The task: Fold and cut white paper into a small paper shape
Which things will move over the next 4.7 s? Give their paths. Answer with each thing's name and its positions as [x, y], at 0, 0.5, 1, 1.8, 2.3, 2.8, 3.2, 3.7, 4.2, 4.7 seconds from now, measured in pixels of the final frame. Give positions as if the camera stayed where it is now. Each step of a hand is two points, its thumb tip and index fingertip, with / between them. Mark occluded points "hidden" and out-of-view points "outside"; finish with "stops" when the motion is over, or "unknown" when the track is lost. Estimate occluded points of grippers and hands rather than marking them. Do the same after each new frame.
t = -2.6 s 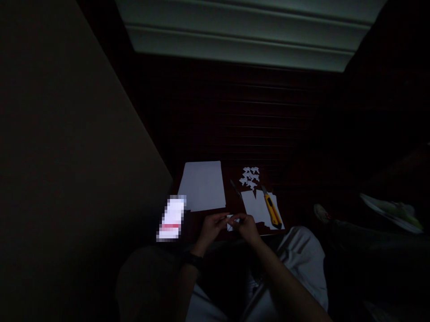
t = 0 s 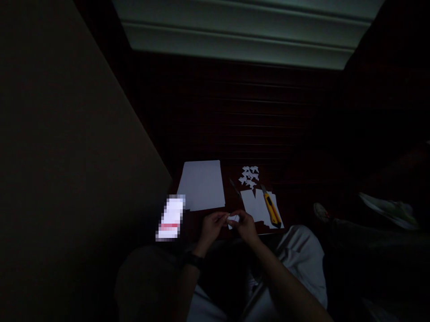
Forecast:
right hand: [231, 219]/[232, 216] [231, 221]/[232, 216] [231, 222]/[232, 212] [230, 222]/[231, 213] [230, 224]/[230, 213] [230, 228]/[230, 214] [229, 228]/[228, 214] [229, 228]/[228, 217] [231, 227]/[228, 216] [232, 225]/[231, 215]

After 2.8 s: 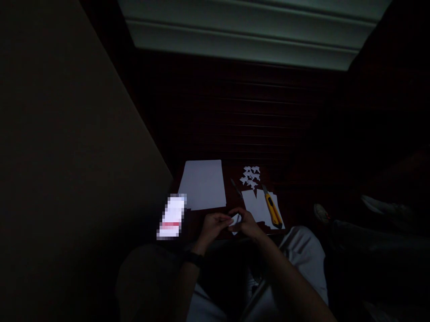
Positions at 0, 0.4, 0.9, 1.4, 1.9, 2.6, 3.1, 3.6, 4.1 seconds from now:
small folded white paper: [235, 222] [235, 222] [235, 224] [235, 224] [235, 224] [232, 218] [229, 215] [228, 216] [227, 219]
left hand: [232, 221]/[231, 220] [231, 221]/[230, 218] [231, 221]/[230, 217] [231, 221]/[230, 218] [232, 220]/[231, 221] [227, 215]/[224, 223] [229, 217]/[229, 208] [224, 213]/[225, 208] [227, 215]/[228, 209]
right hand: [231, 227]/[231, 214] [230, 227]/[229, 213] [230, 228]/[229, 217] [232, 227]/[229, 216] [233, 225]/[232, 215] [233, 224]/[233, 212] [236, 215]/[239, 209] [234, 219]/[234, 209] [233, 221]/[230, 216]

